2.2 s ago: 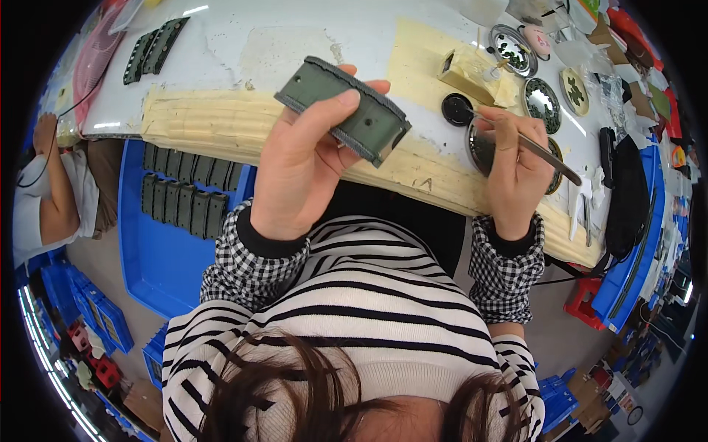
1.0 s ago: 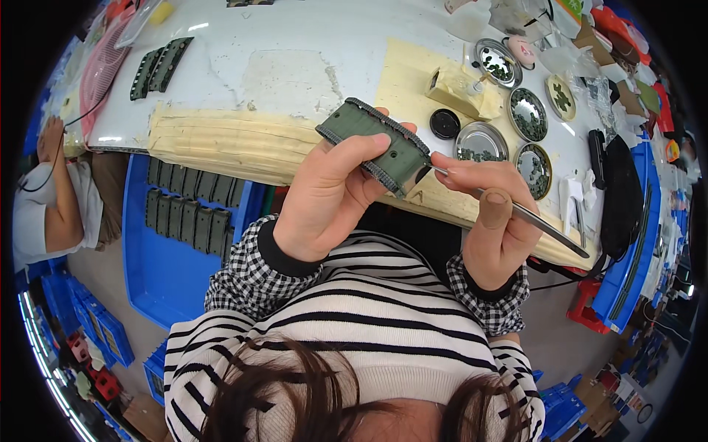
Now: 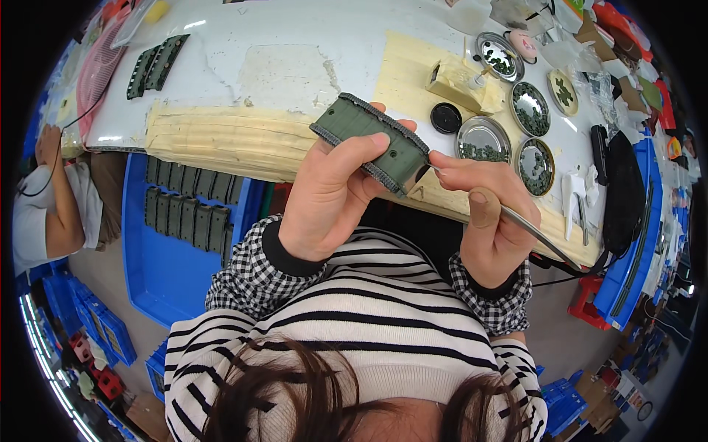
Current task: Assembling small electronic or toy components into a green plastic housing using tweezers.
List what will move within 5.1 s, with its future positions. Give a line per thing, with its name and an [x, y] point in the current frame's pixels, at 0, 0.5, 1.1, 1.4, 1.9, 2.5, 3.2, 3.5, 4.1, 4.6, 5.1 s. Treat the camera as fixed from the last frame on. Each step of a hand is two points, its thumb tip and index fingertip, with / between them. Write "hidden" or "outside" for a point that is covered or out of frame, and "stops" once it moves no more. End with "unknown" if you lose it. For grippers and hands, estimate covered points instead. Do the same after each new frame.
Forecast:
green toy tank hull: [371, 144] [376, 145] [381, 151] [383, 150] [387, 155] [388, 154] [376, 142] [397, 161] [439, 194] [434, 174] [434, 170]
metal tweezers: [509, 214] [507, 223] [508, 223] [506, 236] [505, 253] [504, 255] [534, 175] [531, 172] [526, 177] [526, 193] [528, 192]
left hand: [378, 134]/[381, 112] [383, 136]/[388, 111] [382, 142]/[390, 116] [380, 143]/[394, 111] [383, 144]/[395, 116] [384, 146]/[396, 115] [383, 134]/[383, 103] [399, 145]/[404, 104] [428, 144]/[437, 182] [422, 141]/[436, 167] [420, 142]/[436, 164]
right hand: [456, 184]/[448, 170] [476, 200]/[451, 184] [461, 199]/[456, 179] [452, 219]/[454, 189] [445, 241]/[452, 203] [445, 238]/[452, 202] [506, 155]/[501, 150] [503, 153]/[500, 149] [501, 162]/[467, 161] [492, 171]/[467, 156] [493, 168]/[468, 156]

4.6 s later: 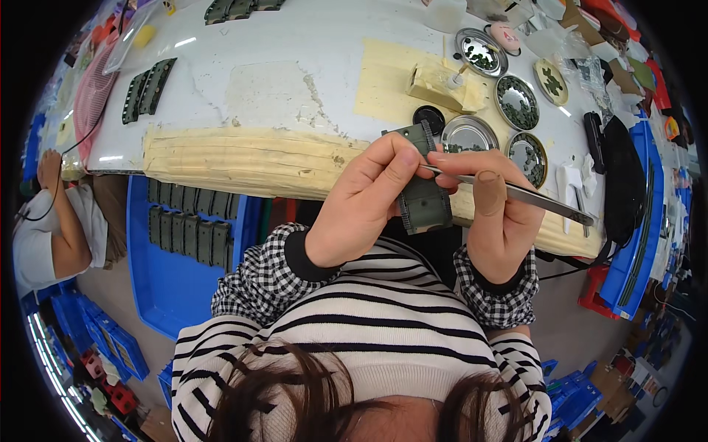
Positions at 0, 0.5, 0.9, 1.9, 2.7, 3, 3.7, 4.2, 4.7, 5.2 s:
green toy tank hull: [417, 179] [417, 175] [392, 159] [369, 129] [372, 130] [370, 131] [376, 131] stops
metal tweezers: [510, 191] [512, 191] [531, 160] [498, 212] [481, 205] [478, 205] [467, 233] [473, 234] [468, 238] [466, 238]
left hand: [403, 148]/[419, 172] [400, 149]/[419, 169] [370, 138]/[395, 109] [350, 128]/[352, 81] [355, 129]/[356, 83] [356, 130]/[355, 85] [358, 131]/[359, 78] [363, 132]/[363, 74] unknown
right hand: [472, 172]/[446, 159] [473, 169]/[448, 159] [495, 135]/[468, 131] [460, 188]/[441, 172] [435, 187]/[419, 171] [427, 187]/[417, 171] [408, 221]/[410, 185] [415, 226]/[418, 184] [410, 226]/[413, 186] [409, 228]/[409, 186]

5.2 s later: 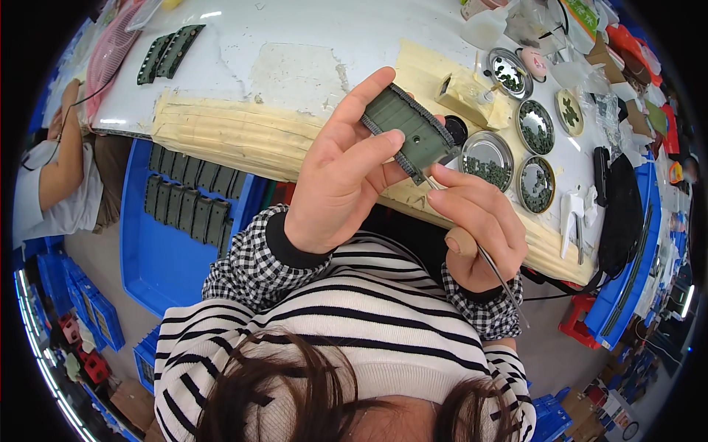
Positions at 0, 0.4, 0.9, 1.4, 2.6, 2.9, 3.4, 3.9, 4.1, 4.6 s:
green toy tank hull: [408, 126] [407, 124] [376, 56] [411, 97] [413, 139] [412, 142] [414, 148] [418, 256] [407, 273] [395, 186]
metal tweezers: [480, 249] [503, 245] [531, 240] [517, 177] [501, 265] [501, 266] [504, 275] [516, 255] [511, 254] [549, 129]
right hand: [424, 231]/[434, 190] [464, 232]/[466, 194] [535, 259]/[523, 189] [460, 150]/[497, 152] [452, 220]/[478, 185] [455, 215]/[476, 185] [447, 234]/[484, 204] [447, 268]/[496, 260] [474, 268]/[482, 243] [537, 125]/[545, 124]

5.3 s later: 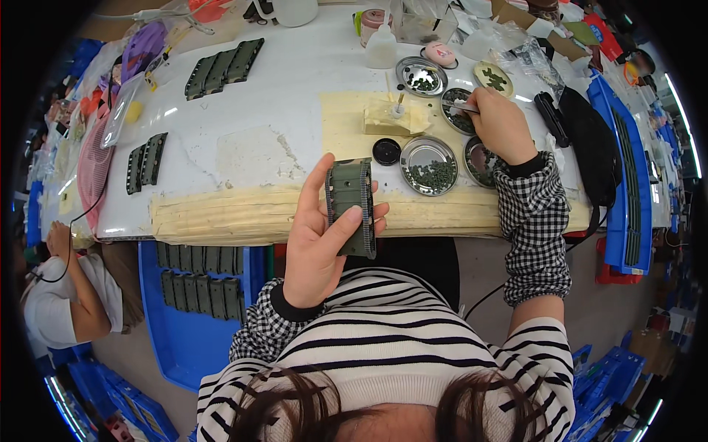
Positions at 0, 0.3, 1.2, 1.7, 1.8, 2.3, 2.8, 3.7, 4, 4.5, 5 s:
metal tweezers: [472, 108] [482, 105] [409, 259] [423, 223] [421, 222] [417, 235] [510, 183] [493, 158] [495, 157] [507, 155] [508, 164]
left hand: [354, 209]/[344, 167] [346, 205]/[365, 183] [354, 200]/[370, 196] [361, 215]/[328, 152] [362, 216]/[339, 155] [366, 220]/[344, 160] [361, 213]/[341, 158] [363, 218]/[349, 168] [356, 215]/[304, 158] stops
right hand: [470, 109]/[476, 103] [479, 105]/[481, 95] [379, 210]/[372, 194] [393, 174]/[389, 159] [394, 175]/[389, 160] [407, 189]/[392, 167] [485, 158]/[489, 146] [493, 157]/[496, 150] [497, 155]/[497, 143] [501, 158]/[499, 149] [505, 151]/[507, 148]

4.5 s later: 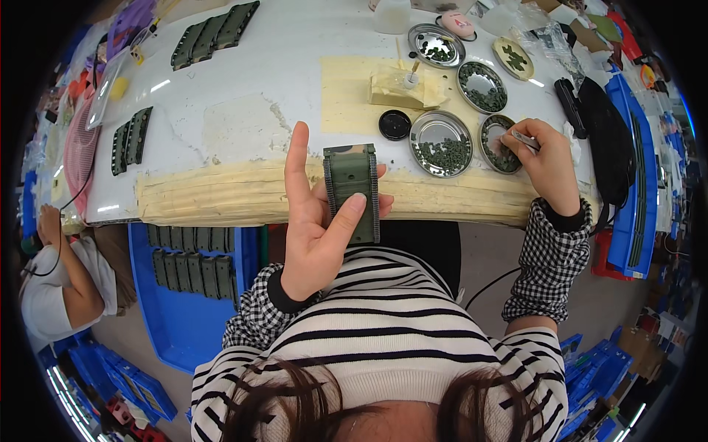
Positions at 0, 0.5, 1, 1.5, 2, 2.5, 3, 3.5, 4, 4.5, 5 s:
green toy tank hull: [352, 193] [351, 194] [367, 197] [355, 197] [362, 190] [369, 195] [374, 190] [361, 170] [356, 175] [362, 181] [358, 157]
metal tweezers: [524, 139] [526, 150] [458, 226] [422, 261] [430, 230] [411, 237] [426, 244] [496, 156] [524, 127] [495, 124] [481, 107]
thin wooden glue stick: [415, 67] [415, 67] [415, 67] [415, 67] [415, 67] [415, 67] [415, 67] [415, 67] [436, 69] [407, 99] [425, 70]
left hand: [358, 197]/[303, 130] [355, 195]/[305, 131] [367, 198]/[388, 190] [350, 177]/[365, 196] [364, 191]/[328, 126] [373, 205]/[357, 132] [378, 207]/[358, 135] [365, 181]/[349, 121] [337, 139]/[374, 116] [340, 142]/[389, 124] [318, 126]/[354, 103]
right hand: [518, 142]/[516, 131] [524, 136]/[527, 133] [392, 195]/[388, 173] [396, 207]/[379, 187] [397, 175]/[397, 159] [397, 179]/[383, 156] [391, 178]/[382, 158] [434, 112]/[433, 91] [464, 70]/[467, 62] [428, 86]/[421, 88] [437, 72]/[442, 62]

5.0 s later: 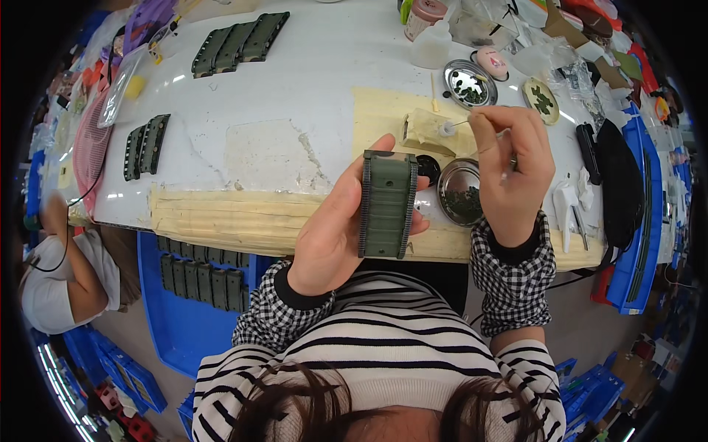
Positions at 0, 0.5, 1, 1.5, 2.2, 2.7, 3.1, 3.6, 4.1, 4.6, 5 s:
green toy tank hull: [388, 204] [382, 223] [379, 229] [367, 226] [366, 235] [367, 220] [379, 220] [198, 144] [191, 148] [180, 154] [180, 154]
metal tweezers: [511, 166] [516, 217] [510, 221] [481, 161] [472, 260] [474, 258] [501, 255] [507, 248] [516, 260] [524, 219] [522, 202]
green toy tank hull: [265, 36] [265, 36] [265, 36] [265, 36] [265, 36] [265, 36] [265, 36] [265, 36] [268, 22] [253, 127] [344, 207]
thin wooden glue stick: [464, 123] [453, 169] [441, 179] [451, 124] stops
left hand: [353, 173]/[386, 143] [397, 228]/[413, 172] [396, 232]/[410, 176] [390, 225]/[398, 171] [385, 236]/[399, 178] [379, 227]/[389, 167] [343, 227]/[382, 183] [215, 147]/[183, 127] [276, 31]/[252, 23] [281, 138]/[268, 79] [336, 193]/[340, 165]
right hand: [473, 123]/[480, 114] [457, 166]/[453, 157] [447, 169]/[446, 161] [465, 128]/[465, 116] [414, 211]/[409, 197] [415, 214]/[419, 192] [450, 206]/[460, 204] [465, 211]/[470, 210] [503, 229]/[474, 211] [497, 199]/[498, 182] [492, 190]/[489, 186]

